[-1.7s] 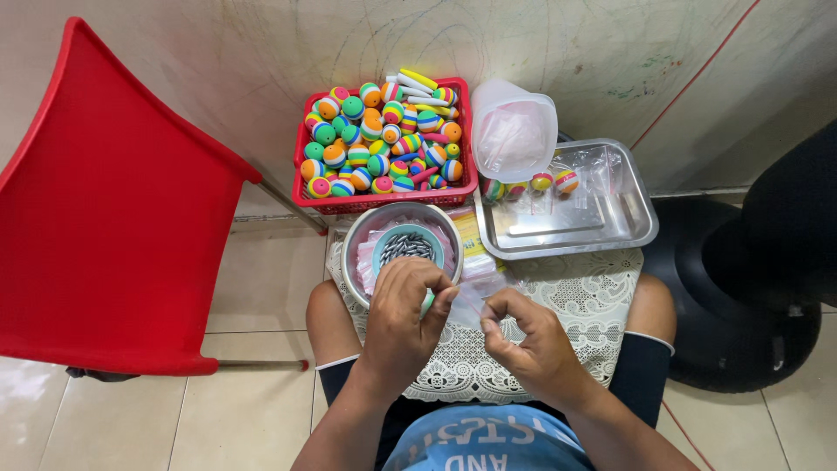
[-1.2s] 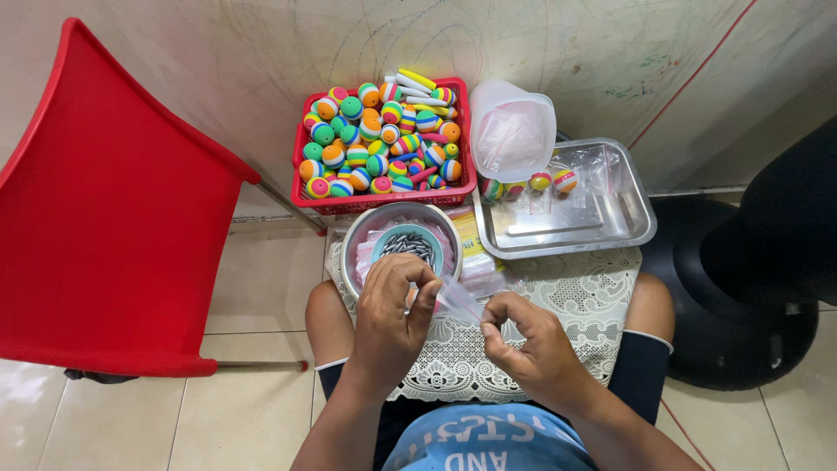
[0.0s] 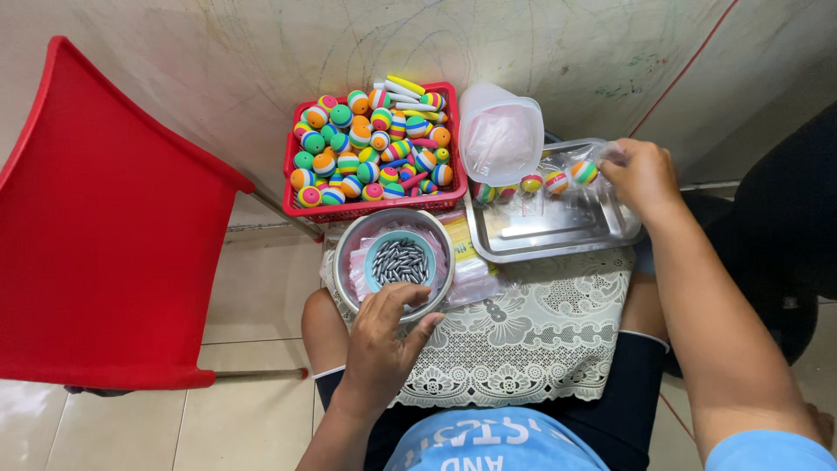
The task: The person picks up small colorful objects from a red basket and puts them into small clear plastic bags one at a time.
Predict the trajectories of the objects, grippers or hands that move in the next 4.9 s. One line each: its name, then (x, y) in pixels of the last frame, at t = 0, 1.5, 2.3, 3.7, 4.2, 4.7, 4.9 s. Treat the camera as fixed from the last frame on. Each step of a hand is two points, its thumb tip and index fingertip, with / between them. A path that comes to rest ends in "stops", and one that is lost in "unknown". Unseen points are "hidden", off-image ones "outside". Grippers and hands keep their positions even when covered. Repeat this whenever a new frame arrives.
left hand: (439, 318)/(426, 295) (436, 319)/(427, 296) (437, 321)/(427, 297) (434, 318)/(425, 296) (435, 318)/(425, 297) (424, 315)/(415, 291) (383, 297)/(371, 277)
right hand: (603, 163)/(604, 162) (553, 190)/(563, 182) (540, 198)/(557, 167) (560, 202)/(569, 201) (575, 192)/(578, 183) (565, 193)/(570, 183) (571, 191)/(579, 180)

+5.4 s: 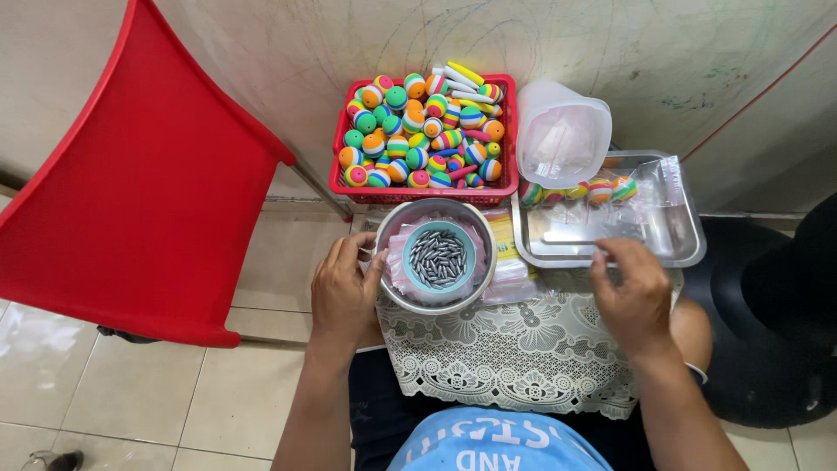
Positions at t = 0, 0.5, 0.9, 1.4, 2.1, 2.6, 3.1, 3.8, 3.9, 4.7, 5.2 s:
rainbow striped ball with pink and orange ends: (354, 175) (354, 175) (358, 172) (434, 247) (457, 270) stops
small clear plastic zip bag: hidden hidden hidden hidden (566, 147) (605, 199) (498, 229) (497, 278) (500, 293) (509, 293) (497, 286)
left hand: (383, 254)/(373, 239) (367, 185)/(347, 171) (363, 179)/(344, 167) (438, 258)/(426, 233) (446, 286)/(433, 251) (478, 281)/(465, 248) (474, 241)/(479, 234) (475, 256)/(474, 254) (489, 271)/(486, 267) (500, 307)/(497, 285) (448, 259)/(456, 263)
right hand: (599, 253)/(597, 244) (553, 296)/(548, 286) (550, 296)/(545, 288) (550, 253)/(545, 243) (557, 145)/(561, 143) (594, 174)/(601, 177) (545, 253)/(542, 257) (498, 325)/(499, 320) (517, 324)/(507, 304) (543, 290)/(537, 285) (535, 285)/(533, 279)

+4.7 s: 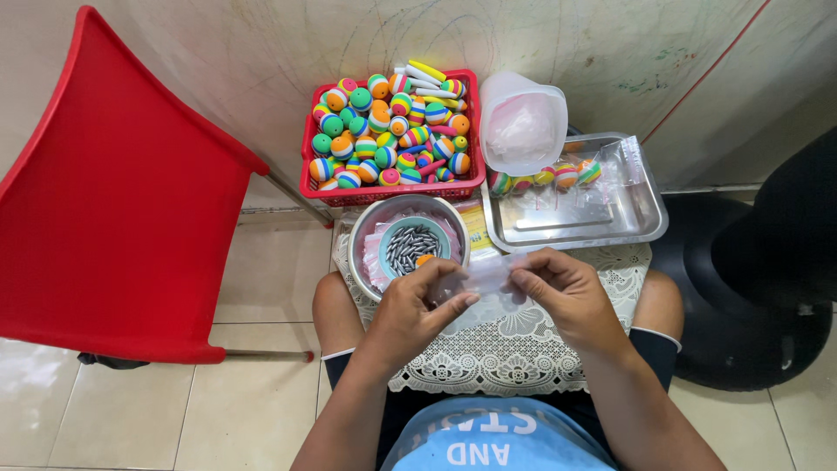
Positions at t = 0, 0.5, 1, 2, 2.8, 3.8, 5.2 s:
small clear plastic zip bag: (480, 283) (467, 277) (468, 284) (492, 305) (481, 280) (480, 286) (471, 304)
left hand: (471, 297)/(467, 276) (418, 255)/(427, 259) (416, 261)/(421, 259) (503, 326)/(493, 274) (439, 289)/(435, 244) (431, 275)/(438, 274) (488, 321)/(465, 279)
right hand: (513, 277)/(507, 272) (504, 272)/(501, 267) (505, 276)/(502, 272) (502, 299)/(497, 315) (518, 296)/(503, 292) (508, 317)/(492, 294) (478, 328)/(463, 321)

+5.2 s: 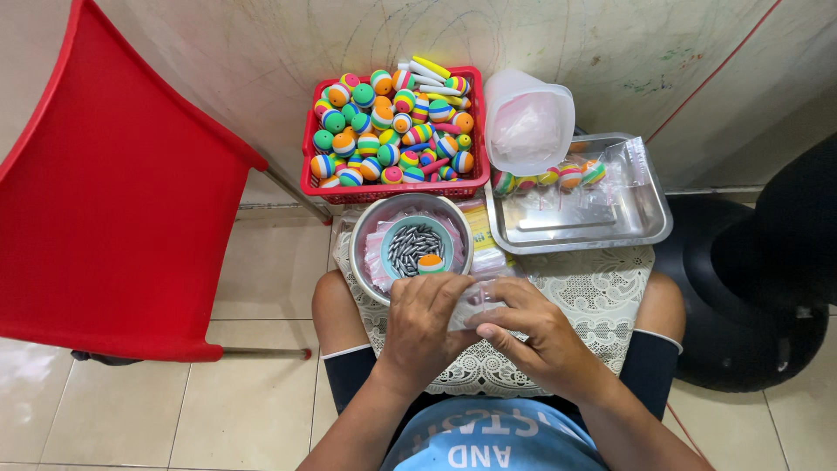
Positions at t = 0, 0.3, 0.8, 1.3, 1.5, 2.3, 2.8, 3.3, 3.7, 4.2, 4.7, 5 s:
rainbow striped ball with pink and orange ends: (430, 266) (430, 266) (430, 266) (426, 265) (424, 263) (499, 265) (451, 290) (457, 292) (458, 298) (442, 291) (459, 288) (462, 294)
small clear plastic zip bag: (476, 305) (402, 284) (362, 282) (375, 279) (378, 278) (463, 279) (473, 279) (471, 284) (464, 288) (468, 285) (478, 281) (482, 286)
left hand: (493, 323)/(470, 280) (432, 300)/(394, 264) (399, 295)/(350, 253) (411, 295)/(363, 246) (415, 295)/(368, 245) (488, 295)/(459, 242) (498, 301)/(480, 245) (496, 305)/(438, 240) (464, 304)/(449, 251) (470, 300)/(445, 250) (482, 303)/(469, 261) (442, 276)/(468, 268)
right hand: (483, 329)/(467, 322) (511, 296)/(495, 278) (458, 263)/(450, 242) (419, 275)/(430, 255) (417, 273)/(428, 257) (507, 281)/(523, 257) (476, 325)/(479, 290) (486, 296)/(478, 295) (496, 299)/(479, 292) (518, 298)/(499, 290) (531, 276)/(507, 264) (531, 275)/(504, 263)

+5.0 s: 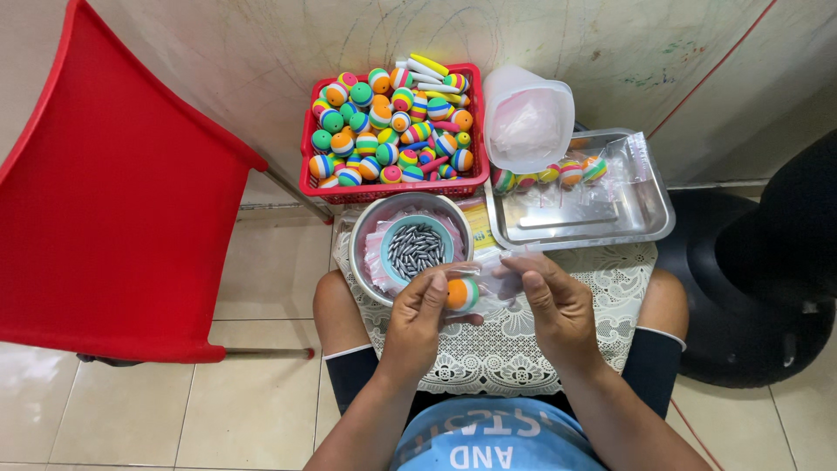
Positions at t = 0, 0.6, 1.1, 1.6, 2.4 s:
rainbow striped ball with pink and orange ends: (460, 293) (443, 291) (438, 288) (454, 312) (453, 308)
small clear plastic zip bag: (480, 285) (473, 282) (471, 282) (473, 295) (470, 300)
left hand: (440, 276)/(466, 267) (456, 292)/(446, 255) (453, 298)/(440, 262) (465, 290)/(462, 280) (481, 305)/(472, 283)
right hand: (529, 274)/(502, 261) (503, 296)/(498, 302) (520, 293)/(509, 296) (509, 300)/(499, 298) (503, 294)/(503, 292)

